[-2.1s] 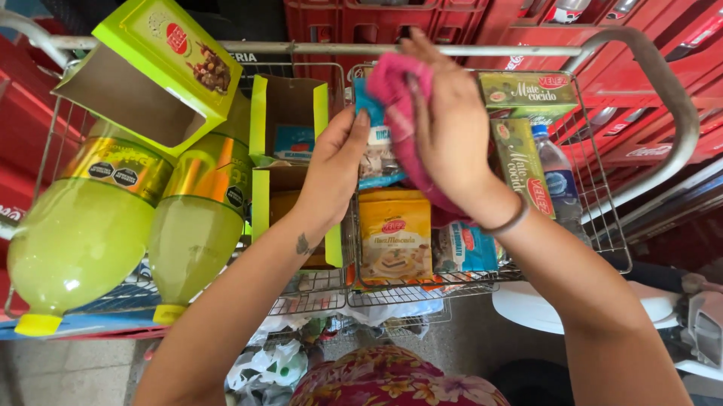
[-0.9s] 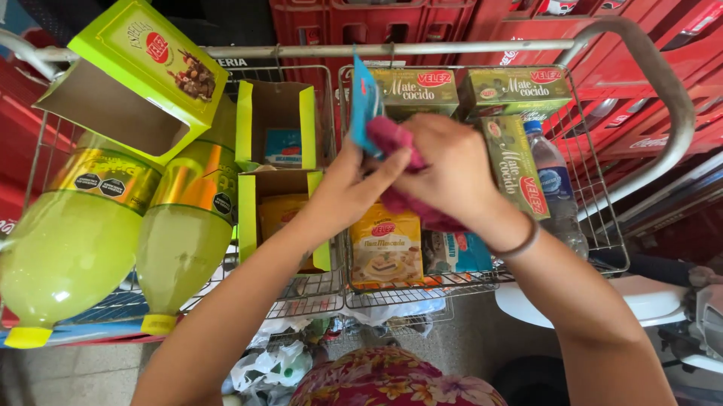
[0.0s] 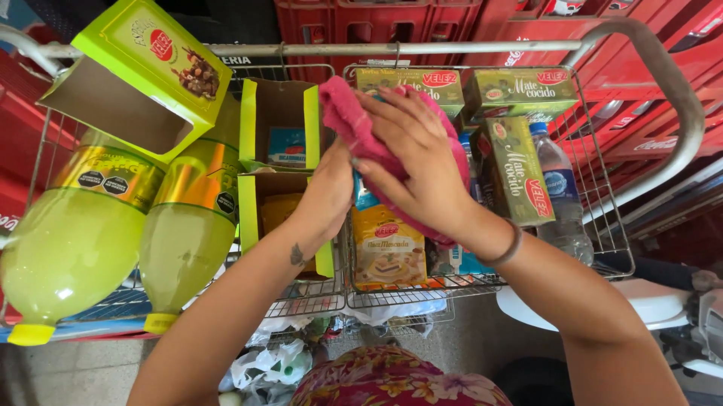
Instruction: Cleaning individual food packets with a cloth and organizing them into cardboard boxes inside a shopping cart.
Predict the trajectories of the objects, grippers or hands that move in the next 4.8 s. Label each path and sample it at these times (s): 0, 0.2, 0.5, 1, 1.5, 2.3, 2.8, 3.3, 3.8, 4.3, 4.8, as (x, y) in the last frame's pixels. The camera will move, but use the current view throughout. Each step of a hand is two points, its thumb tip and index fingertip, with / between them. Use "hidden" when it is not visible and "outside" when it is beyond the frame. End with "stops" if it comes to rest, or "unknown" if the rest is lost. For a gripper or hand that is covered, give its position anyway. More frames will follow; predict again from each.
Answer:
pink cloth with white stripes: (390, 141) (397, 147) (440, 147) (496, 133) (539, 120) stops
blue bicarbonate packet: (364, 186) (341, 127) (339, 111) (338, 122) (348, 132) (382, 119) (343, 113) (272, 113) (297, 128) hidden hidden
left hand: (360, 125)/(384, 129) (323, 105)/(365, 105) (293, 92)/(331, 84) (295, 96)/(321, 82) (314, 96)/(341, 103) (392, 134)/(400, 121) (312, 101)/(322, 94) (254, 90)/(242, 84) (292, 134)/(293, 105) (291, 137)/(297, 95) (349, 88)/(348, 90)
right hand: (358, 161)/(362, 113) (371, 158)/(375, 109) (427, 109)/(431, 92) (529, 70)/(541, 41) (411, 126)/(401, 111) (394, 164)/(395, 141) (385, 160)/(387, 129) (390, 172)/(389, 151) (394, 175)/(394, 160) (394, 173)/(394, 159) (417, 143)/(421, 138)

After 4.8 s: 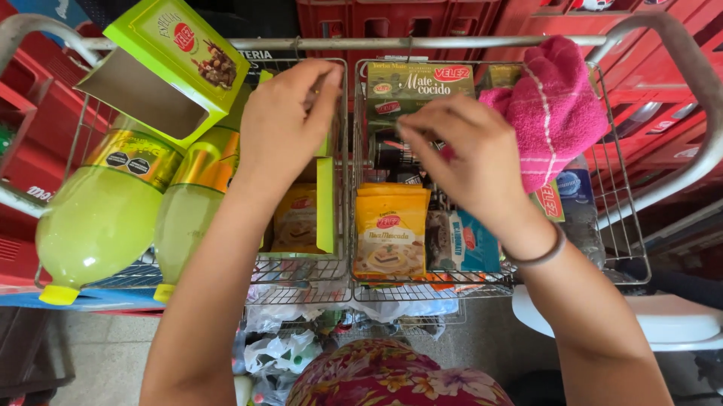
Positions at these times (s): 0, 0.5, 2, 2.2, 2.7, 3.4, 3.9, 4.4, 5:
pink cloth with white stripes: (551, 113) (551, 113) (551, 113) (551, 113) (551, 113) (515, 114) (520, 123) (330, 150) (354, 135)
blue bicarbonate packet: (463, 241) (467, 242) (423, 75) (406, 96) (399, 124) (363, 119) (358, 121) hidden hidden
left hand: (337, 75)/(340, 78) (369, 107)/(365, 109) (378, 127)/(387, 124) (351, 104)/(368, 111) (345, 90)/(361, 106) (328, 82)/(333, 80) (318, 86)/(341, 92) (337, 98)/(348, 93) (335, 98)/(347, 96)
right hand: (402, 130)/(406, 125) (438, 228)/(440, 210) (429, 79)/(439, 83) (416, 113)/(424, 106) (424, 128)/(431, 97) (462, 113)/(481, 100) (565, 110)/(565, 78) (340, 145)/(313, 92) (365, 120)/(363, 75)

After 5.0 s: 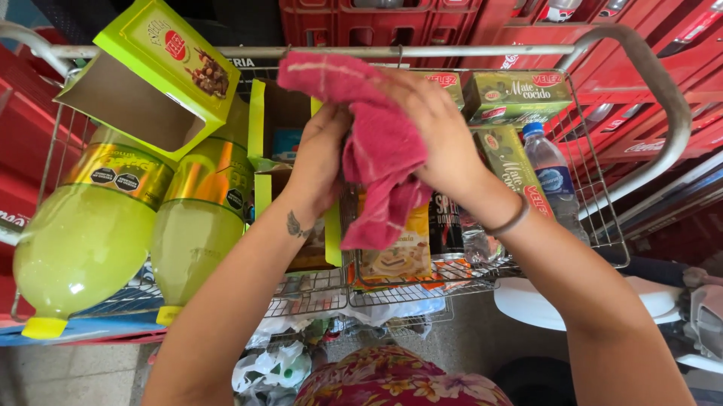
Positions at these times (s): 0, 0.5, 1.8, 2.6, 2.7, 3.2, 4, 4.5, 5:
pink cloth with white stripes: (367, 141) (458, 119) (465, 138) (483, 172) (486, 172) (512, 162) stops
blue bicarbonate packet: hidden (371, 118) (370, 120) (367, 125) (370, 123) (384, 138) (392, 178) (453, 111) (418, 117)
left hand: (352, 105)/(363, 102) (335, 91)/(350, 101) (335, 90)/(351, 93) (341, 86)/(350, 92) (355, 85)/(360, 94) (368, 97)/(365, 92) (401, 159)/(411, 154) (391, 126)/(407, 140) (369, 95)/(388, 126)
right hand: (385, 126)/(385, 82) (471, 85)/(488, 75) (495, 129)/(491, 97) (471, 137)/(478, 131) (451, 122)/(477, 125) (404, 128)/(410, 123) (405, 177)/(404, 150) (480, 81)/(476, 97) (460, 91)/(457, 129)

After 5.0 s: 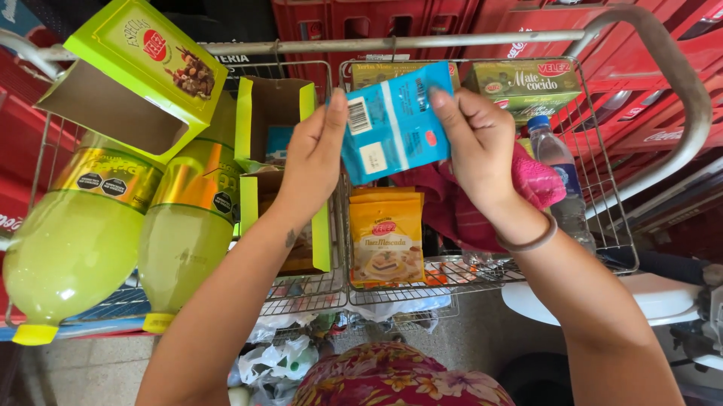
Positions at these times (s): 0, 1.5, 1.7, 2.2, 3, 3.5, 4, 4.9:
blue bicarbonate packet: (395, 122) (358, 105) (352, 105) (382, 119) (391, 124) (347, 102) (264, 114) hidden
left hand: (339, 101)/(363, 133) (288, 108)/(315, 136) (280, 106)/(313, 132) (391, 143)/(364, 125) (383, 126)/(370, 116) (326, 95)/(330, 96) (241, 101)/(234, 81) (273, 115)/(287, 98)
right hand: (441, 92)/(440, 132) (400, 106)/(381, 114) (409, 107)/(403, 114) (436, 94)/(366, 141) (398, 107)/(403, 89) (417, 107)/(416, 99) (425, 118)/(422, 107) (426, 119)/(421, 113)

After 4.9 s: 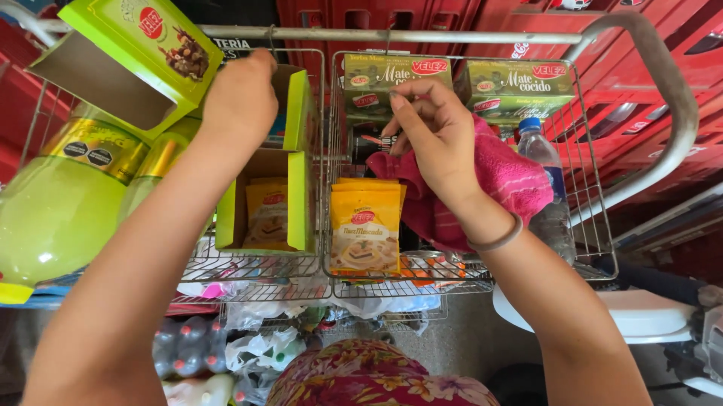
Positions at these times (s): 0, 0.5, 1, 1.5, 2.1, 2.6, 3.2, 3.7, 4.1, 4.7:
pink cloth with white stripes: (483, 186) (483, 186) (445, 187) (483, 110) (448, 111) (478, 110) stops
yellow nutmeg packet: (365, 231) (365, 231) (365, 231) (365, 231) (365, 231) (365, 231) (365, 231) (359, 230) (362, 225) (357, 123)
left hand: (255, 93)/(271, 77) (314, 90)/(325, 79) (331, 130)/(343, 119) (337, 135)/(339, 131) (340, 139)/(342, 131) (334, 140)/(338, 129) (336, 143)/(340, 131) (337, 144)/(341, 132) (333, 135)/(337, 128) (314, 99)/(339, 123)
right hand: (398, 101)/(394, 96) (395, 95)/(397, 81) (429, 182)/(430, 141) (511, 76)/(501, 46) (423, 114)/(425, 97) (360, 198)/(370, 175) (357, 212)/(369, 189) (349, 209)/(369, 193) (357, 192)/(356, 194) (364, 87)/(371, 65)

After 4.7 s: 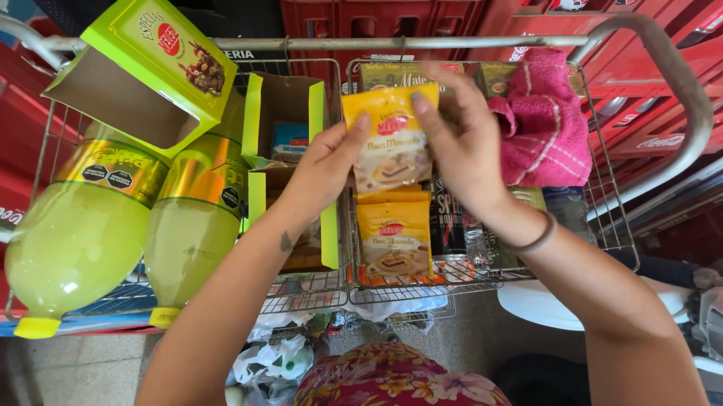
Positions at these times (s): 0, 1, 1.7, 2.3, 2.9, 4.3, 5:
pink cloth with white stripes: (542, 126) (542, 126) (542, 126) (540, 112) (529, 138) (459, 122) (433, 110)
yellow nutmeg packet: (391, 138) (365, 118) (385, 109) (347, 114) (351, 120) (353, 103) (353, 126)
left hand: (368, 121)/(387, 141) (333, 103)/(347, 119) (393, 133)/(401, 115) (312, 97)/(343, 96) (317, 101)/(348, 102) (310, 97)/(350, 89) (331, 105)/(366, 114)
right hand: (415, 106)/(423, 85) (430, 111)/(452, 129) (401, 153)/(398, 127) (447, 131)/(464, 106) (580, 78)/(585, 78) (489, 65)/(493, 89) (399, 131)/(416, 130)

